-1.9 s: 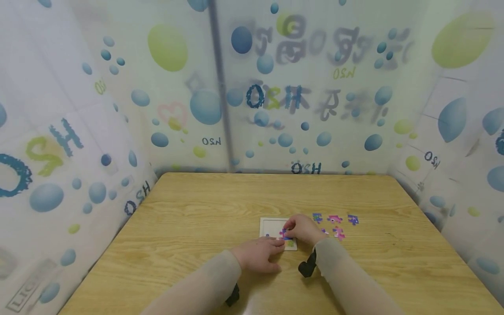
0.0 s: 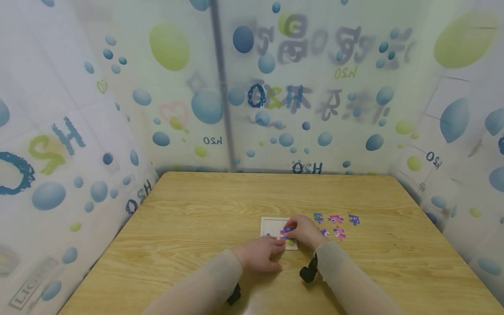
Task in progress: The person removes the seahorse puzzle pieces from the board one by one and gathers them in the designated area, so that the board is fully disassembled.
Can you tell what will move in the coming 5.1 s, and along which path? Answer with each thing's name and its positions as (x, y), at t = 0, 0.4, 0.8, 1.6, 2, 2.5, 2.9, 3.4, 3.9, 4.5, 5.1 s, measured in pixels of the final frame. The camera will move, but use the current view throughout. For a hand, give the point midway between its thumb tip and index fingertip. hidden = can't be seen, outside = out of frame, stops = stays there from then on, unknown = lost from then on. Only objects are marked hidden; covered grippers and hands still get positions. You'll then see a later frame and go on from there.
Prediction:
purple and magenta puzzle piece: (286, 234) (286, 233) (287, 233) (287, 233) (286, 233) (298, 228) (326, 228) (350, 229) (355, 234) stops
right hand: (280, 233) (282, 232) (285, 230) (286, 229) (286, 228) (296, 224) (324, 225) (350, 227) (355, 230) (355, 229) (320, 222)

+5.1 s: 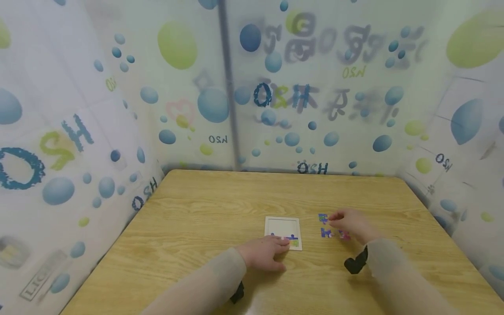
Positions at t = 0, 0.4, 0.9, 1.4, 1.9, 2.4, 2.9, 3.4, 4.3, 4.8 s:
left hand: (284, 257) (284, 257) (284, 257) (282, 258) (271, 263) (268, 266) (269, 270) stops
right hand: (325, 223) (294, 229) (287, 236) (286, 238) (286, 237) (286, 237) (286, 237) (278, 234) (267, 238) (267, 238)

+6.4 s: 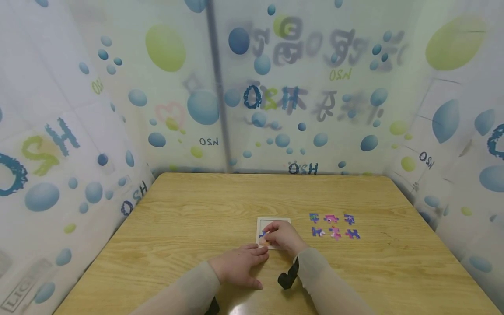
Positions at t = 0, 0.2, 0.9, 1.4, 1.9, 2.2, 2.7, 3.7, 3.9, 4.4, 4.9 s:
blue and peach puzzle piece: (265, 238) (265, 238) (265, 237) (265, 238) (264, 237) (265, 236) (269, 231) (309, 233) (315, 237) (320, 247) (320, 247)
right hand: (259, 236) (260, 236) (260, 235) (259, 235) (260, 233) (261, 232) (265, 227) (306, 230) (312, 234) (318, 244) (319, 243)

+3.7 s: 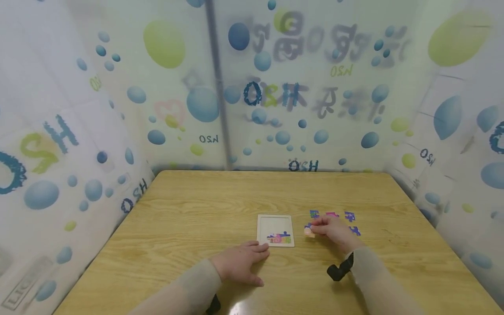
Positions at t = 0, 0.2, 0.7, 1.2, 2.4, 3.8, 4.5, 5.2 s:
blue and peach puzzle piece: (310, 230) (315, 235) (320, 244) stops
right hand: (306, 228) (312, 232) (318, 241) (320, 241) (268, 235) stops

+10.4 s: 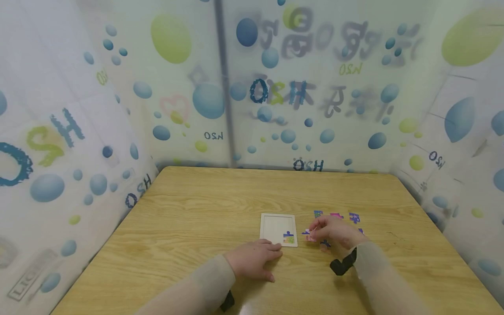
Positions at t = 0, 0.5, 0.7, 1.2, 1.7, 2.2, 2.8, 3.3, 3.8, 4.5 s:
pink puzzle piece with blue tab: (310, 235) (330, 236) (337, 239) (345, 246) stops
right hand: (305, 235) (326, 237) (332, 239) (342, 244) (343, 244) (337, 239) (306, 231) (286, 233) (280, 236) (280, 238)

